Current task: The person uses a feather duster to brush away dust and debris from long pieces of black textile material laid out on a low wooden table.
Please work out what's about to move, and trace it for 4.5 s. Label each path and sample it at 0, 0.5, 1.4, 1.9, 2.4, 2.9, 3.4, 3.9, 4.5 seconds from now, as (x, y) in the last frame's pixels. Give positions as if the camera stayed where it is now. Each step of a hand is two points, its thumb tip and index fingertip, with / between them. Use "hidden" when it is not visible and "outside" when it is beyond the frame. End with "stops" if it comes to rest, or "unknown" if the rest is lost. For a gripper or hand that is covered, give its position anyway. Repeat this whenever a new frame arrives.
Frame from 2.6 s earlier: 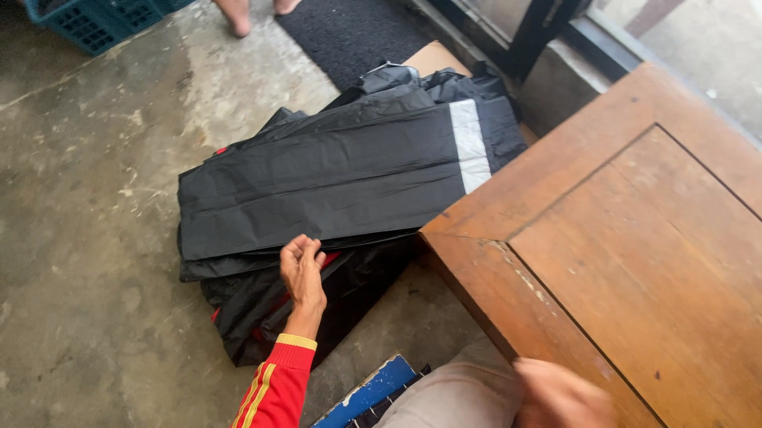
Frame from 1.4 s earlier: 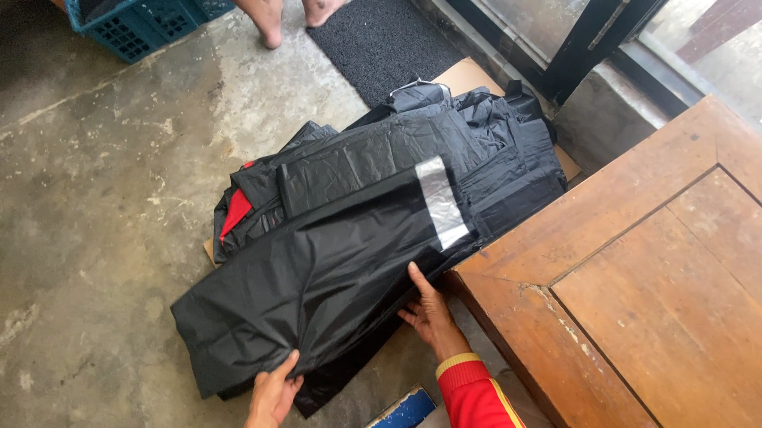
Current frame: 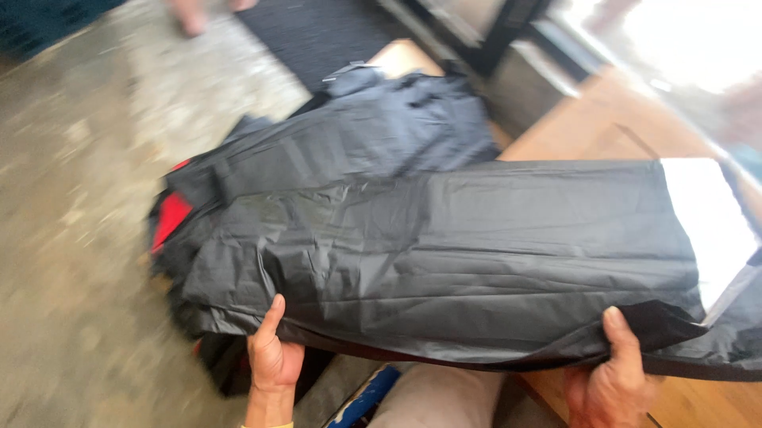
black folded garment with silver reflective stripe: (470, 262) (519, 291) (550, 300) (558, 298) stops
feather duster with red handle: hidden outside outside outside outside (526, 302) (747, 425) outside (741, 419)
left hand: (281, 301)/(273, 280) (381, 262)/(365, 223) (368, 270)/(299, 229) (386, 267)/(340, 208) outside/(548, 345) outside/(558, 348) outside/(581, 354) outside/(586, 357) outside/(591, 350)
right hand: (574, 324)/(613, 310) outside outside outside outside outside outside outside outside

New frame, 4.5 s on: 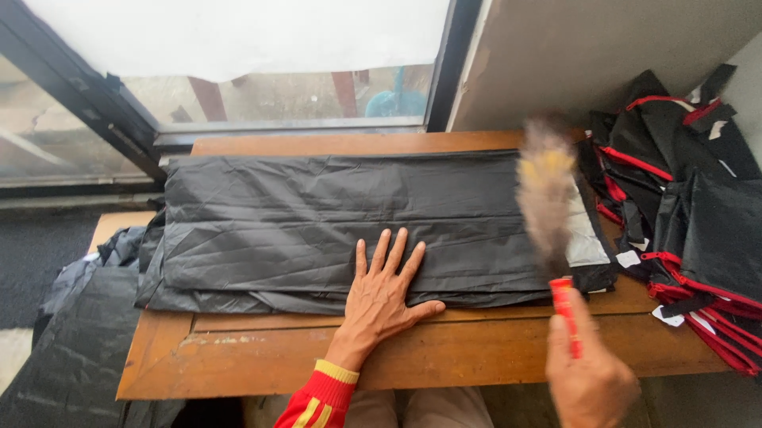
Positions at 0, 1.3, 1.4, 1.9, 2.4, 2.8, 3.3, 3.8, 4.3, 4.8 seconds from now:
feather duster with red handle: (549, 216) (354, 226) (297, 235) (420, 216) (292, 232) (291, 231) (292, 232) (292, 232) (394, 233) (453, 224)
left hand: (442, 307)/(424, 243) (311, 282)/(275, 245) (312, 283)/(281, 247) (317, 281)/(280, 243) (313, 278)/(278, 241) (315, 278)/(277, 241) (313, 280)/(278, 244) (312, 281)/(279, 246) (320, 284)/(294, 250) (326, 283)/(302, 253)
right hand: (555, 321)/(574, 294) (368, 339)/(372, 298) (343, 353)/(336, 312) (404, 329)/(417, 289) (339, 335)/(326, 305) (339, 341)/(327, 310) (341, 340)/(329, 310) (342, 342)/(332, 310) (442, 347)/(450, 316) (484, 357)/(502, 327)

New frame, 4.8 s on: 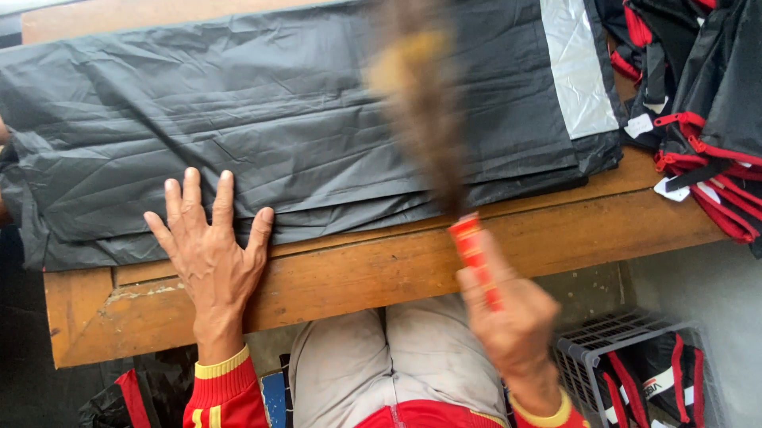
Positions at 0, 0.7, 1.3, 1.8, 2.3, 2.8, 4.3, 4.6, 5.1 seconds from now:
feather duster with red handle: (425, 107) (431, 98) (493, 95) (540, 83) (599, 69) (624, 77) (537, 87) (517, 76) (599, 58)
left hand: (268, 209)/(226, 175) (380, 201)/(341, 151) (488, 201)/(475, 147) stops
right hand: (468, 272)/(489, 237) (499, 250)/(510, 224) (557, 244)/(565, 214) (575, 240)/(591, 215) (607, 227)/(629, 201) (629, 221)/(650, 197) (583, 214)/(602, 188) (554, 229)/(573, 200) (595, 207)/(619, 181)

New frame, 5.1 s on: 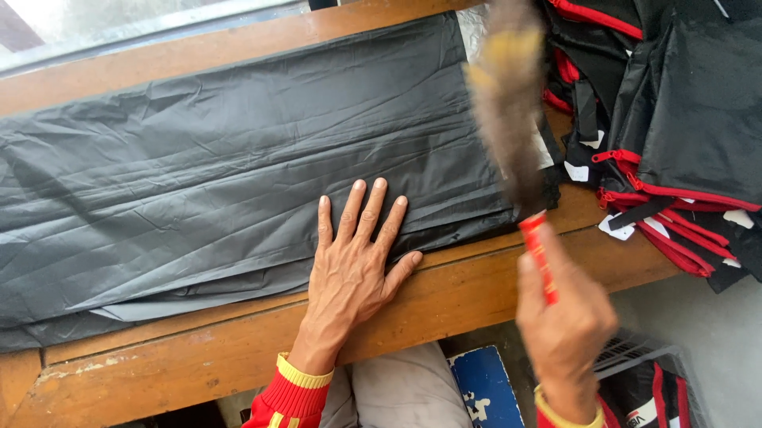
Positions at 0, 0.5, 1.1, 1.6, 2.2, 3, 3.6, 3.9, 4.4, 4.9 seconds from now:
feather duster with red handle: (512, 109) (545, 112) (545, 106) (533, 114) (530, 108) (502, 105) (482, 108) (418, 144) (371, 167) (415, 130)
left hand: (419, 254)/(404, 198) (419, 253)/(404, 197) (419, 252)/(407, 197) (423, 253)/(395, 191) (425, 252)/(380, 184) stops
right hand: (524, 260)/(545, 233) (557, 253)/(575, 228) (560, 247)/(577, 223) (550, 254)/(566, 228) (551, 247)/(567, 222) (523, 257)/(545, 231) (507, 265)/(526, 236) (498, 266)/(505, 242) (463, 279)/(467, 253) (476, 278)/(487, 251)

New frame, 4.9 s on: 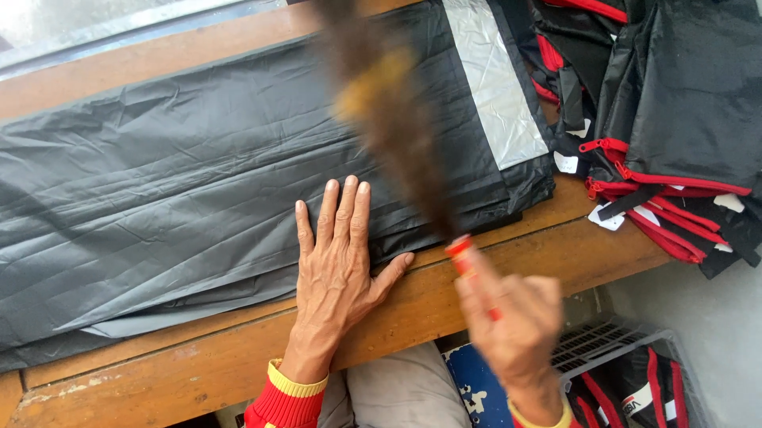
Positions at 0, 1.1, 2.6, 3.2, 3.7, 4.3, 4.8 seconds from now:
feather duster with red handle: (395, 128) (465, 99) (417, 129) (485, 100) (485, 99) (481, 95) (296, 199)
left hand: (410, 253)/(364, 187) (411, 255)/(366, 187) (410, 254)/(366, 186) (411, 254)/(369, 186) (410, 255)/(371, 187) (371, 262)/(325, 201) (263, 249)/(213, 206)
right hand: (464, 279)/(475, 251) (501, 254)/(517, 228) (485, 260)/(495, 235) (512, 236)/(525, 215) (512, 235)/(527, 215) (512, 240)/(527, 218) (389, 331)/(386, 305)

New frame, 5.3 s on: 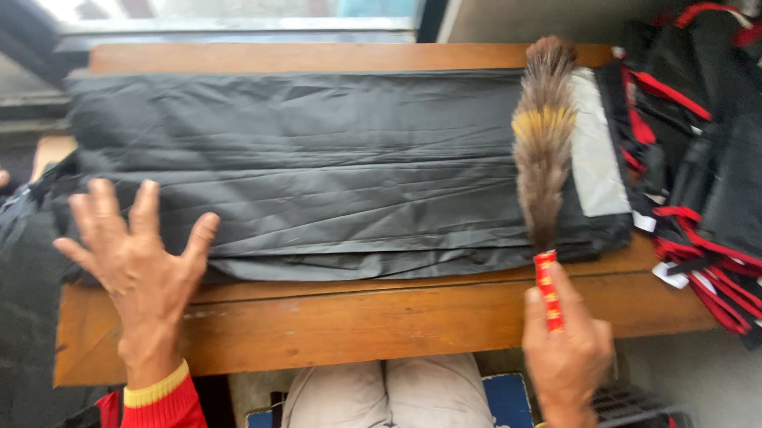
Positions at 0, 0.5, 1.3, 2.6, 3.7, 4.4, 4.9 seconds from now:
feather duster with red handle: (543, 160) (324, 186) (158, 179) (473, 137) (446, 163) (177, 181) (99, 196)
left hand: (215, 221)/(155, 186) (163, 216)/(100, 195) (109, 224)/(75, 205) (161, 221)/(140, 198) (179, 220)/(107, 195) (107, 220)/(46, 197) (84, 201)/(75, 184)
right hand: (533, 294)/(553, 269) (413, 305)/(419, 270) (267, 293)/(265, 258) (496, 269)/(506, 232) (471, 270)/(469, 235) (277, 304)/(265, 253) (163, 323)/(159, 275)

